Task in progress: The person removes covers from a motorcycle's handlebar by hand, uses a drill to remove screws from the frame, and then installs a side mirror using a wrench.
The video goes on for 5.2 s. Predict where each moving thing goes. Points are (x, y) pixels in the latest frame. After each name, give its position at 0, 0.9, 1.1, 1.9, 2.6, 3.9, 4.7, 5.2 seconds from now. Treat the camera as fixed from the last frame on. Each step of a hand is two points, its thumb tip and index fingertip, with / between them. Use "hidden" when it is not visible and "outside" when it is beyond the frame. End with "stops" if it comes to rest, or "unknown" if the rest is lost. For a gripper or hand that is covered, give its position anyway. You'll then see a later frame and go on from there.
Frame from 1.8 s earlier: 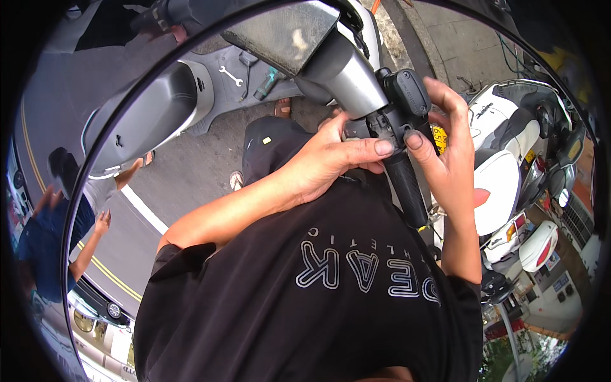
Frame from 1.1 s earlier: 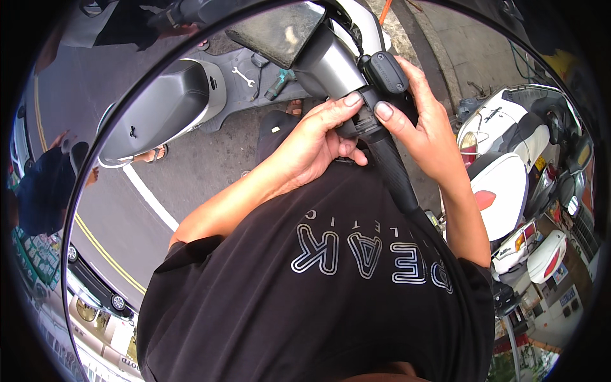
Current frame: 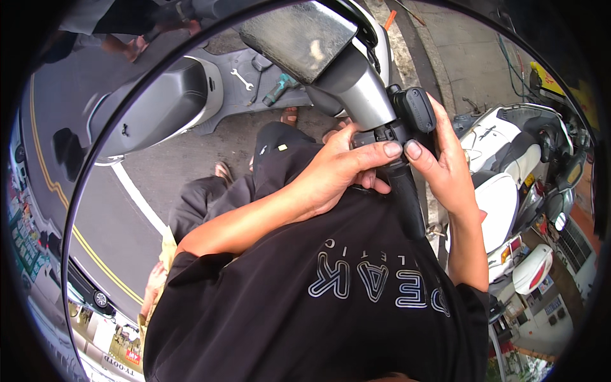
black handlebar switch cover with buttons: (363, 140) (364, 153) (362, 151) (359, 135) (360, 137) (363, 113) (361, 113) (354, 106)
left hand: (398, 148)/(391, 131) (380, 117)/(388, 132) (377, 110)/(389, 128) (361, 80)/(372, 104) (358, 77)/(377, 115) (366, 94)/(378, 103) (368, 94)/(381, 98) (363, 95)/(378, 96)
right hand: (408, 142)/(420, 92) (400, 131)/(397, 86) (405, 128)/(403, 86) (356, 166)/(373, 142) (359, 149)/(369, 138) (348, 125)/(384, 116) (376, 121)/(389, 113) (364, 107)/(372, 103)

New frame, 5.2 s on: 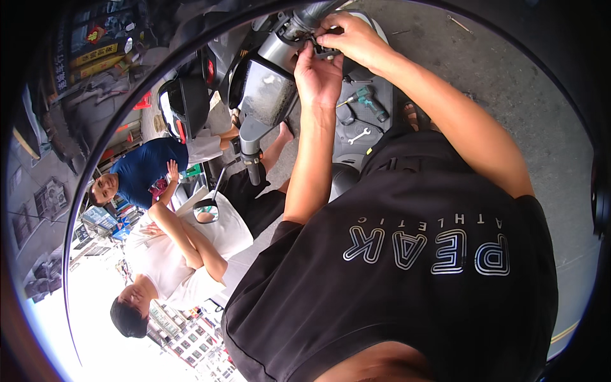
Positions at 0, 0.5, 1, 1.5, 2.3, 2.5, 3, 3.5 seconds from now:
left hand: (307, 44)/(311, 32) (304, 42)/(310, 30) (303, 43)/(310, 29) (303, 43)/(312, 28) (304, 43)/(317, 27) (302, 42)/(311, 26) (296, 44)/(308, 29) (296, 53)/(307, 37)
right hand: (320, 41)/(319, 34) (316, 37)/(314, 25) (315, 40)/(309, 27) (313, 38)/(309, 24) (310, 40)/(305, 26) (309, 40)/(304, 24) (309, 41)/(300, 27) (312, 37)/(303, 30)

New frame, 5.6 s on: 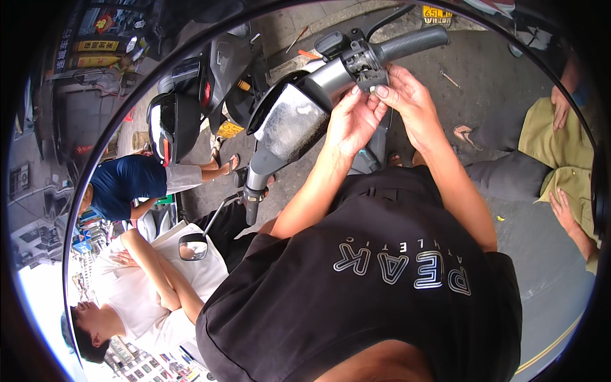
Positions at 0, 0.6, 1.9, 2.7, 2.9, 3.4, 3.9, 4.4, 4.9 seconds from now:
black handlebar switch cover with buttons: (372, 80) (377, 81) (374, 73) (338, 78) (349, 79) (346, 76) (346, 76) (349, 79) (352, 86)
left hand: (355, 89)/(366, 77) (356, 88)/(368, 79) (369, 104)/(377, 92) (364, 98)/(341, 43) (362, 95)/(339, 46) (369, 82)/(342, 42) (368, 84)/(348, 42) (372, 87)/(348, 44) (377, 94)/(352, 44)
right hand: (378, 88)/(376, 64) (379, 83)/(379, 65) (374, 73)/(378, 69) (355, 81)/(359, 79) (364, 83)/(359, 78) (376, 80)/(360, 75) (377, 78)/(360, 71) (377, 78)/(359, 76) (378, 83)/(363, 79)

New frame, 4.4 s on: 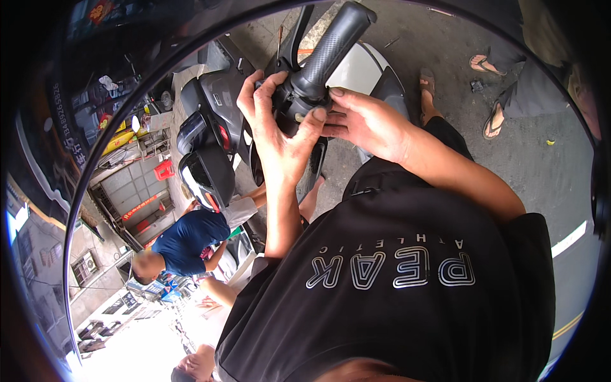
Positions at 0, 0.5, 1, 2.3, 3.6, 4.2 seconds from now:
black handlebar switch cover with buttons: (304, 112) (310, 117) (312, 117) (298, 117) (305, 128) (320, 90)
left hand: (327, 112)/(281, 78) (338, 114)/(285, 76) (334, 115)/(287, 76) (331, 107)/(280, 77) (339, 122)/(260, 79) (348, 94)/(283, 120)
right hand: (334, 91)/(317, 96) (338, 94)/(322, 97) (338, 93)/(322, 95) (333, 89)/(314, 95) (337, 112)/(330, 99) (333, 83)/(291, 75)

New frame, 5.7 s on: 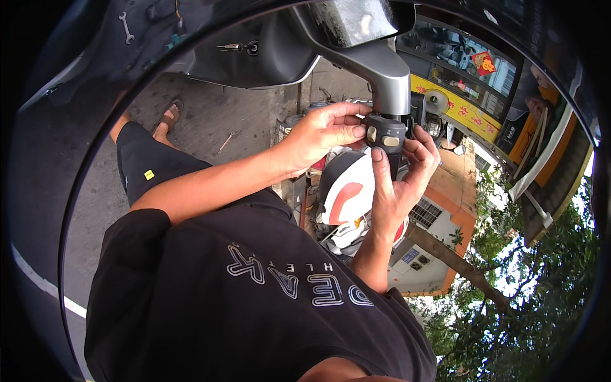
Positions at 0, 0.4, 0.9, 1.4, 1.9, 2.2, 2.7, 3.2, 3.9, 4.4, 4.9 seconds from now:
black handlebar switch cover with buttons: (385, 134) (382, 129) (370, 125) (359, 135) (352, 128) (349, 125) (343, 118) (327, 111) (333, 117) stops
left hand: (363, 130)/(369, 114) (359, 122)/(365, 111) (348, 108)/(361, 104) (341, 115)/(349, 105) (348, 102)/(352, 97) (347, 112)/(347, 91) (340, 104)/(338, 93) (343, 103)/(333, 100) (339, 93)/(343, 91) (342, 95)/(351, 97) (340, 90)/(346, 95)
right hand: (374, 148)/(407, 141) (372, 145)/(403, 138) (356, 143)/(395, 136) (350, 151)/(388, 141) (344, 150)/(383, 139) (343, 147)/(381, 137) (345, 141)/(371, 141) (326, 153)/(356, 152) (345, 131)/(337, 114) (344, 134)/(338, 115) (338, 128)/(339, 117)

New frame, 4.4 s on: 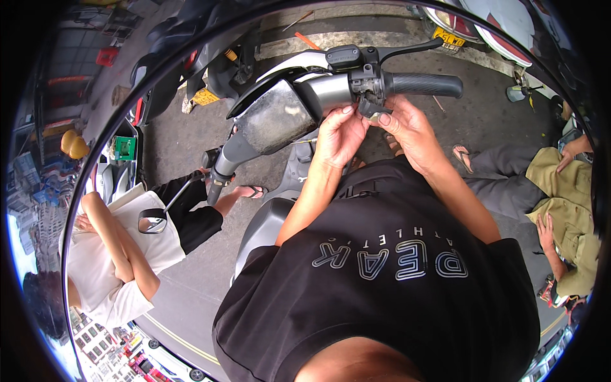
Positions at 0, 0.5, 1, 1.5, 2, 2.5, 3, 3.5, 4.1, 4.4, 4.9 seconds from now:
left hand: (350, 108)/(355, 88) (347, 109)/(356, 86) (351, 109)/(356, 88) (352, 111)/(364, 91) (353, 109)/(365, 91) (353, 108)/(368, 92) (355, 114)/(367, 98) (355, 115)/(372, 100) (356, 113)/(374, 102) (355, 116)/(370, 106) (358, 114)/(369, 99)

